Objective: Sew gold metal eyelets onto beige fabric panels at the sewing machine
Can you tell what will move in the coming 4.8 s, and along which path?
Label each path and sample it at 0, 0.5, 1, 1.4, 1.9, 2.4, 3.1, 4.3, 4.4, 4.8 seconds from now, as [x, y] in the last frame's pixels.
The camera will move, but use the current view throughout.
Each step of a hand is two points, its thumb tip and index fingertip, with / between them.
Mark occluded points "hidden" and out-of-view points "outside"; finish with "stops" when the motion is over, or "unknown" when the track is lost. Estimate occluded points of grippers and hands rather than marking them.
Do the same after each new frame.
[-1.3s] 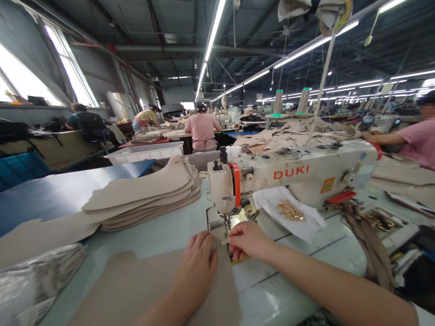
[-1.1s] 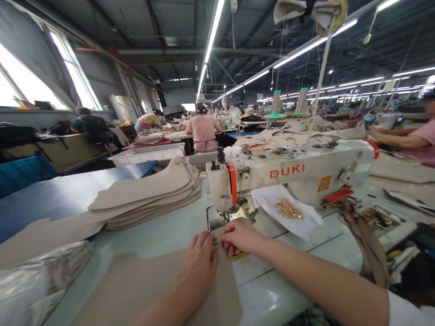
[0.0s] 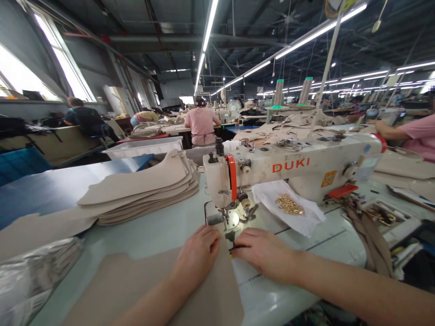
beige fabric panel: [155, 290] [158, 280] [161, 271] [161, 271] [161, 271] [158, 276] [152, 288] [173, 257] [172, 257] [170, 264]
small beige tab with gold eyelet: [222, 240] [222, 237] [222, 235] [223, 235] [223, 235] [223, 233] [222, 234] [227, 219] stops
left hand: [216, 239]/[221, 247] [219, 238]/[222, 246] [219, 234]/[223, 241] [221, 235]/[224, 242] [221, 234]/[224, 241] [222, 235]/[225, 241] [219, 242]/[227, 241] [226, 222]/[232, 223] [226, 222]/[232, 223] [225, 227]/[231, 223]
right hand: [242, 257]/[233, 258] [226, 262]/[226, 262] [227, 261]/[223, 261] [227, 261]/[223, 260] [228, 261]/[224, 260] [227, 254]/[224, 254] [227, 256]/[227, 254] [234, 235]/[231, 234] [234, 235]/[231, 235] [233, 238]/[231, 237]

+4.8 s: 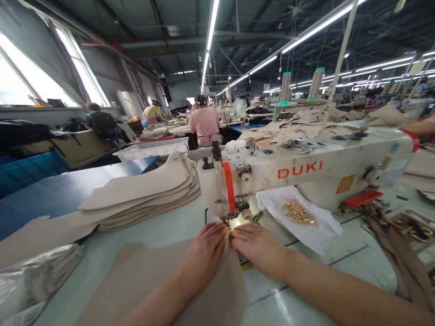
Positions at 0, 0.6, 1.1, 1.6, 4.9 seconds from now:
beige fabric panel: [163, 281] [164, 274] [166, 264] [166, 268] [138, 187]
beige fabric panel: [41, 235] [41, 235] [41, 235] [41, 235] outside
left hand: [225, 238]/[233, 233] [223, 245]/[230, 233] [223, 241]/[230, 230] [224, 241]/[228, 229] outside

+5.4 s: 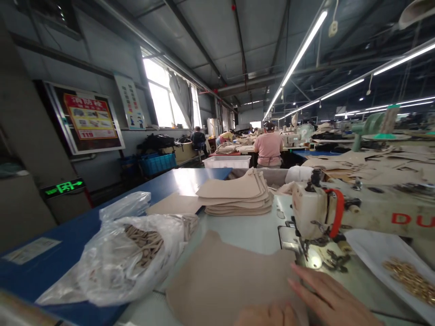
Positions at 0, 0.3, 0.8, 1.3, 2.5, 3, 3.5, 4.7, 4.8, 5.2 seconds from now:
beige fabric panel: [231, 283] [241, 284] [236, 289] [237, 291] [232, 261] stops
small beige fabric tab: hidden hidden hidden [143, 235] hidden hidden [298, 262] [298, 262] [299, 264] [302, 271]
gold metal eyelet: hidden hidden hidden hidden hidden hidden [376, 257] [306, 264] [305, 265] [307, 271]
left hand: [280, 317]/[286, 309] outside/[262, 322] [159, 238]/[158, 247] [146, 235]/[149, 237] unknown

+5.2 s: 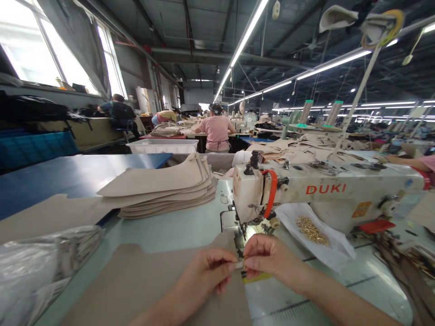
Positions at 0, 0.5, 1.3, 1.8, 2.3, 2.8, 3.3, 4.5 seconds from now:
beige fabric panel: [153, 285] [153, 285] [153, 285] [153, 285] [153, 285] [153, 285] [153, 285] [159, 306]
small beige fabric tab: [239, 265] [236, 262] [232, 265] [235, 258] [236, 256] [234, 259] [236, 255] [237, 251]
gold metal eyelet: [243, 264] [237, 261] [234, 260] [234, 257] [233, 255] [230, 260] [232, 255] hidden
left hand: [240, 266]/[238, 271] [240, 261]/[231, 265] [237, 264]/[234, 268] [233, 261]/[230, 264] [239, 262]/[230, 255] [227, 263]/[228, 261] [222, 252]/[227, 245] [232, 255]/[236, 266]
right hand: [243, 264]/[245, 260] [237, 264]/[238, 262] [234, 266]/[236, 261] [242, 262]/[242, 265] [242, 257]/[242, 261] [240, 262]/[238, 258] [244, 258]/[240, 262] [239, 255]/[240, 259]

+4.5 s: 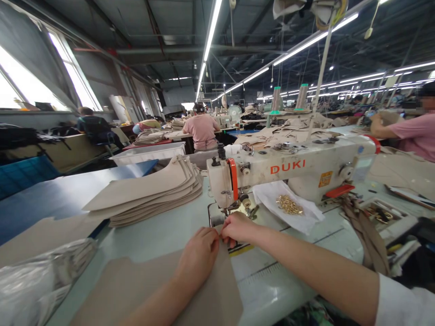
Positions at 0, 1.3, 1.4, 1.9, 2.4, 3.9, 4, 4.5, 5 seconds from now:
beige fabric panel: [155, 292] [160, 281] [161, 281] [161, 280] [160, 280] [155, 286] [154, 286] [175, 263] [178, 257]
small beige fabric tab: [221, 235] [223, 240] [223, 240] [223, 240] [223, 240] [222, 236] [222, 235] [230, 224] [230, 220]
left hand: [216, 239]/[221, 247] [217, 239]/[222, 245] [218, 238]/[223, 244] [220, 237]/[224, 242] [219, 236]/[222, 243] [218, 242]/[227, 241] [219, 242]/[226, 241] [229, 225]/[234, 228] [228, 221]/[233, 223]
right hand: [224, 239]/[224, 241] [228, 269]/[226, 267] [228, 269]/[226, 268] [228, 266]/[226, 267] [228, 265]/[227, 264] [226, 255]/[224, 254] [225, 256]/[224, 251] [235, 241]/[233, 238] [235, 235]/[232, 233]

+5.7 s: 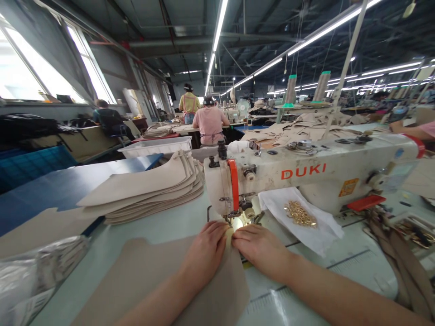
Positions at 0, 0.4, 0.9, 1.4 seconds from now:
beige fabric panel: [163, 276] [166, 272] [166, 267] [166, 267]

